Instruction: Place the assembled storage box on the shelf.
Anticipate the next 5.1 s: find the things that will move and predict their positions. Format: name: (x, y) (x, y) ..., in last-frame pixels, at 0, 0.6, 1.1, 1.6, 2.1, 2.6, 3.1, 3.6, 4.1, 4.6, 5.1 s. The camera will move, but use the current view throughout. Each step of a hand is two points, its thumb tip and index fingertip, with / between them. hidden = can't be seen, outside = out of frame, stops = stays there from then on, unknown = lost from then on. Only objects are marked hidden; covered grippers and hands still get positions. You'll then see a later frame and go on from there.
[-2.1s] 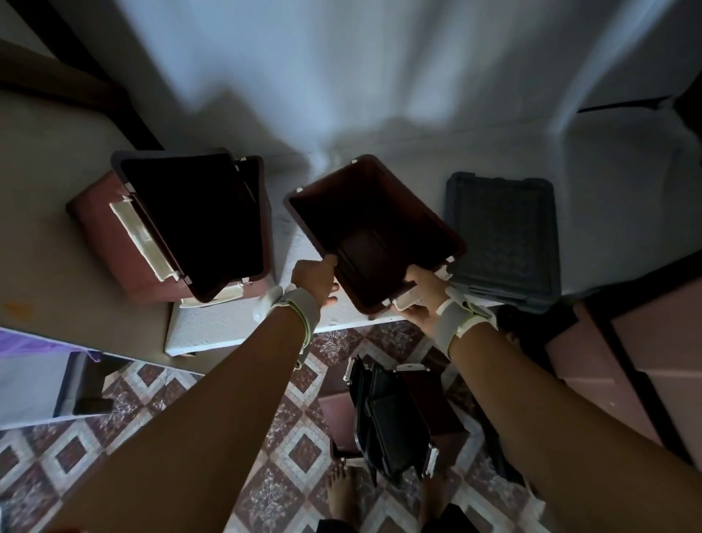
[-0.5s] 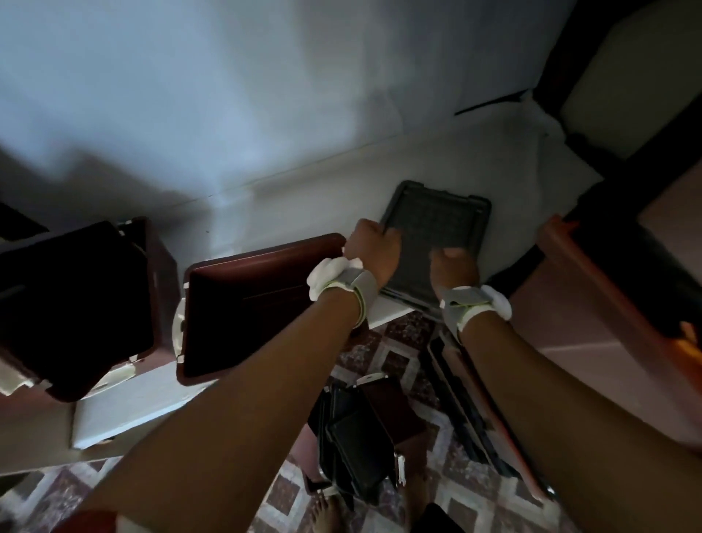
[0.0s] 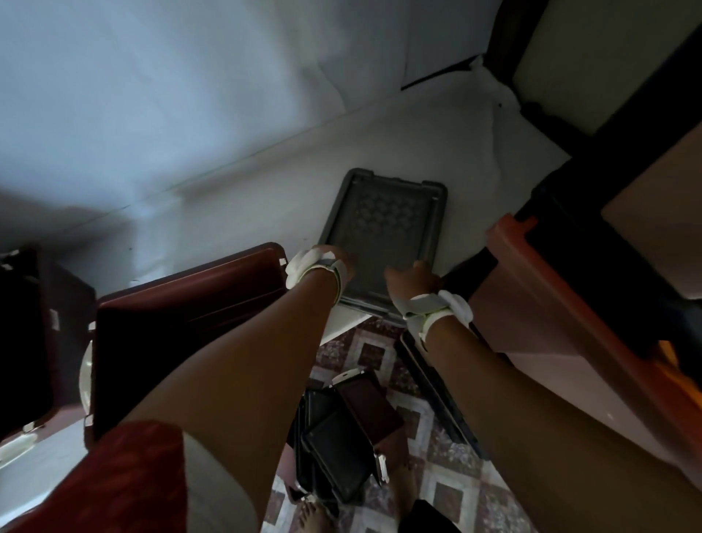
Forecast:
maroon storage box: (181, 335) (181, 335) (181, 335) (181, 335) (181, 335) (181, 335) (181, 335) (181, 335) (207, 364) (204, 448) outside
gray plastic lid: (382, 236) (377, 167) (248, 204) (242, 303) (260, 326) (258, 301) (261, 309) (263, 316) (263, 317) (274, 349) (223, 289)
right hand: (389, 265)/(412, 269) (396, 227)/(400, 211) (252, 264)/(291, 233) (271, 306)/(295, 307) (292, 326)/(306, 321) (284, 283)/(300, 284) (296, 290)/(303, 282) (296, 301)/(312, 296) (288, 290)/(311, 304) (301, 370)/(329, 377) (329, 460)/outside

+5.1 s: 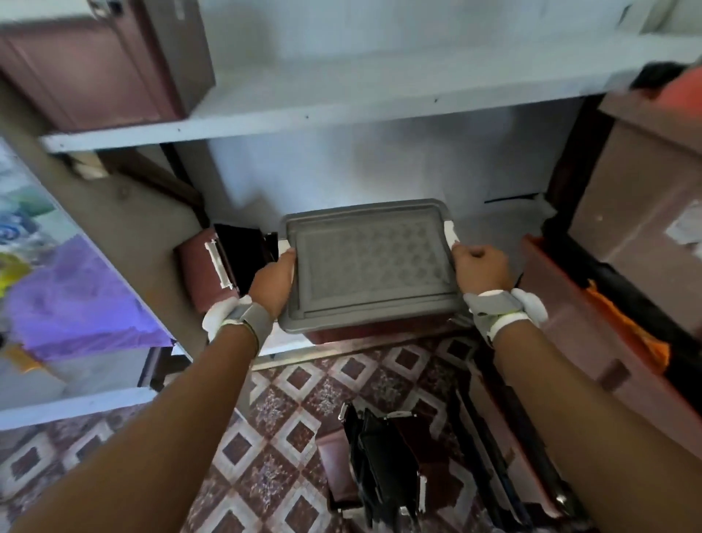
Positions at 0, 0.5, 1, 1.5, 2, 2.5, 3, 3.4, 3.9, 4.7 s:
maroon storage box: (375, 313) (378, 178) (282, 60) (282, 58) (278, 61) (270, 62) (290, 95) stops
maroon storage box: (222, 264) (222, 264) (222, 264) (222, 264) (222, 264) (222, 264) (222, 264) (216, 255) (208, 256) (307, 223)
gray plastic lid: (371, 264) (361, 77) outside outside outside outside hidden hidden hidden hidden
left hand: (300, 244)/(305, 273) (212, 114)/(249, 132) outside/(210, 26) outside outside (227, 71)/(207, 81) (218, 233)/(199, 234) (233, 254)/(193, 251) (234, 261)/(223, 261) (290, 228)/(283, 235)
right hand: (457, 237)/(456, 270) (509, 22)/(567, 27) outside outside outside outside/(329, 49) (294, 245)/(292, 254) (251, 291)/(247, 304) (240, 296)/(235, 299) (348, 250)/(348, 253)

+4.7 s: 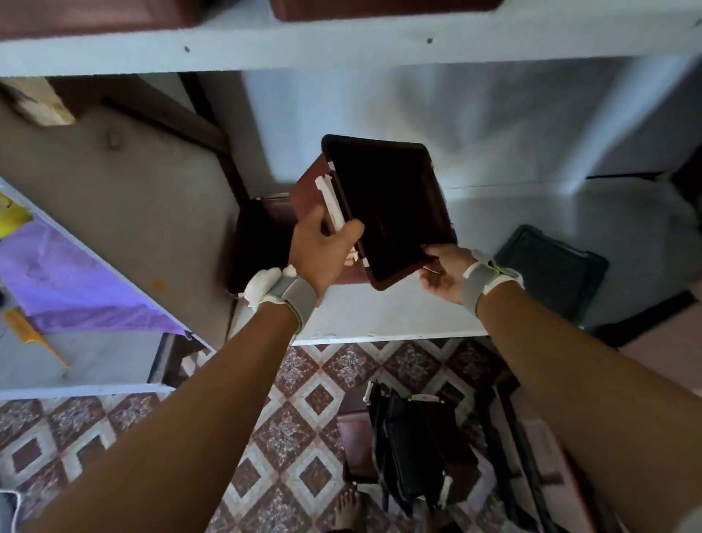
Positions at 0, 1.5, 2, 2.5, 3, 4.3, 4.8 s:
maroon storage box: (373, 209) (420, 288) stops
gray plastic lid: (548, 273) (548, 273) (548, 273) (573, 274) (595, 234) (424, 317) (420, 309)
left hand: (356, 224)/(343, 231) (420, 275)/(389, 261) (539, 265)/(516, 271) unknown
right hand: (422, 251)/(421, 255) (503, 283)/(500, 311) (572, 303)/(580, 315) (555, 312)/(563, 324) (581, 289)/(580, 280) (496, 302)/(504, 313) (486, 301)/(493, 304)

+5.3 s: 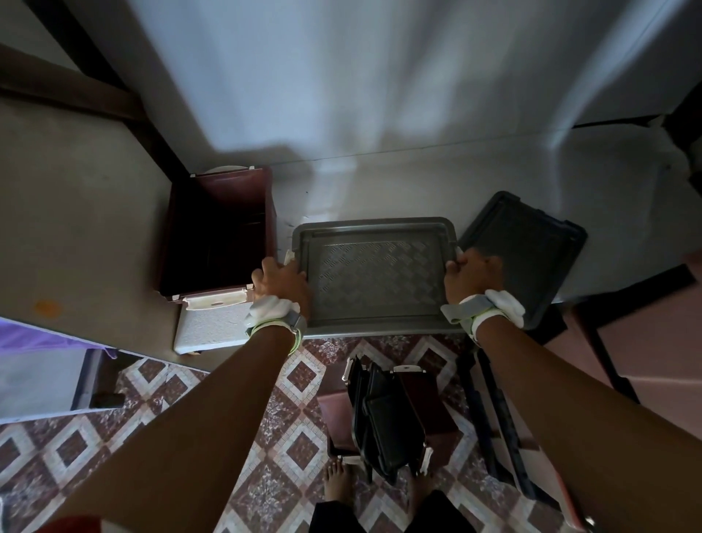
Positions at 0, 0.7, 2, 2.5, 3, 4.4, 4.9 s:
maroon storage box: (377, 271) (377, 271) (388, 337) (421, 431) hidden hidden hidden
gray plastic lid: (376, 276) (387, 282) (390, 323) (420, 337) outside hidden hidden
left hand: (301, 274)/(295, 273) (310, 281)/(290, 272) (303, 305)/(295, 324) (312, 319)/(305, 325) unknown
right hand: (455, 263)/(466, 265) (464, 272)/(470, 281) (483, 308)/(487, 319) (582, 351)/(574, 432) unknown

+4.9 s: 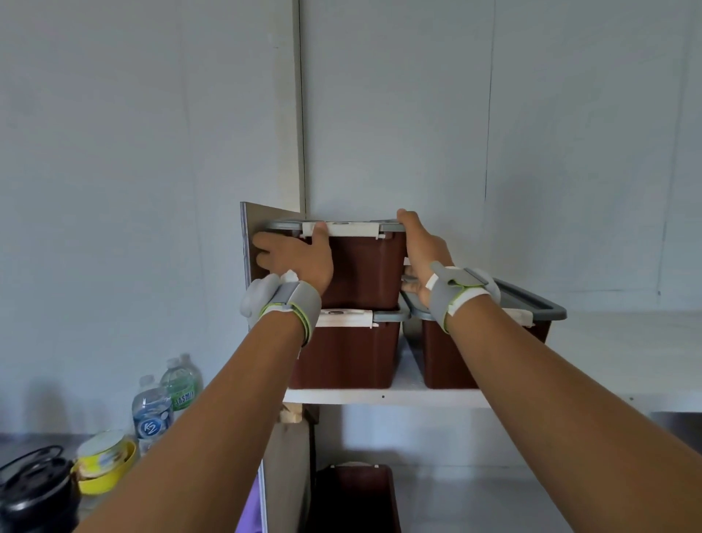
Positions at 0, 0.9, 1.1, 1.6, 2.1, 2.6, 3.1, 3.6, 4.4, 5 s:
maroon storage box: (353, 500) (353, 500) (353, 500) (355, 530) outside outside outside outside stops
left hand: (319, 221)/(272, 238) (431, 444)/(432, 453) (394, 515)/(398, 525) outside outside outside outside outside outside outside
right hand: (398, 211)/(388, 241) (471, 433)/(464, 445) (466, 508)/(460, 517) outside outside outside outside outside outside outside

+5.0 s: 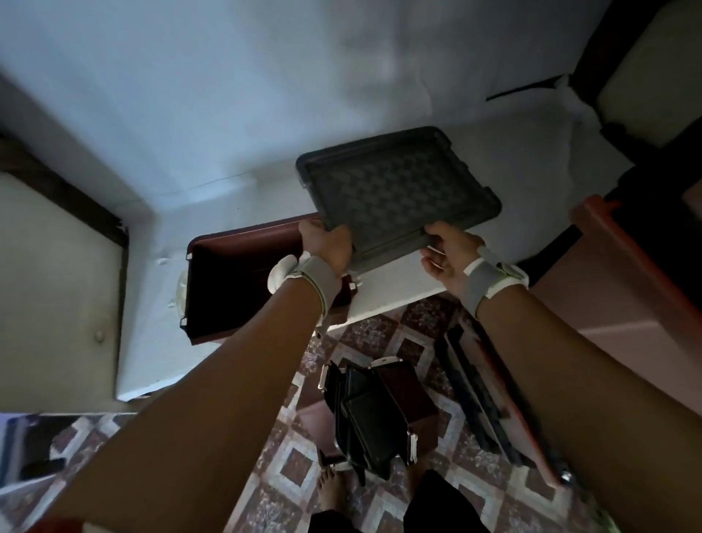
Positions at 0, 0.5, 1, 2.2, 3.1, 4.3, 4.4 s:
maroon storage box: (258, 280) (258, 280) (258, 280) (258, 280) (261, 297) hidden hidden
gray plastic lid: (395, 196) (275, 256) (279, 281) (279, 286) (277, 288) hidden hidden
left hand: (352, 231)/(335, 227) (171, 283)/(177, 291) (185, 307)/(179, 308) (186, 312)/(177, 313) (174, 303)/(182, 323) unknown
right hand: (424, 227)/(425, 234) (333, 230)/(343, 241) (341, 264)/(351, 255) (337, 263)/(352, 266) (333, 250)/(345, 283) unknown

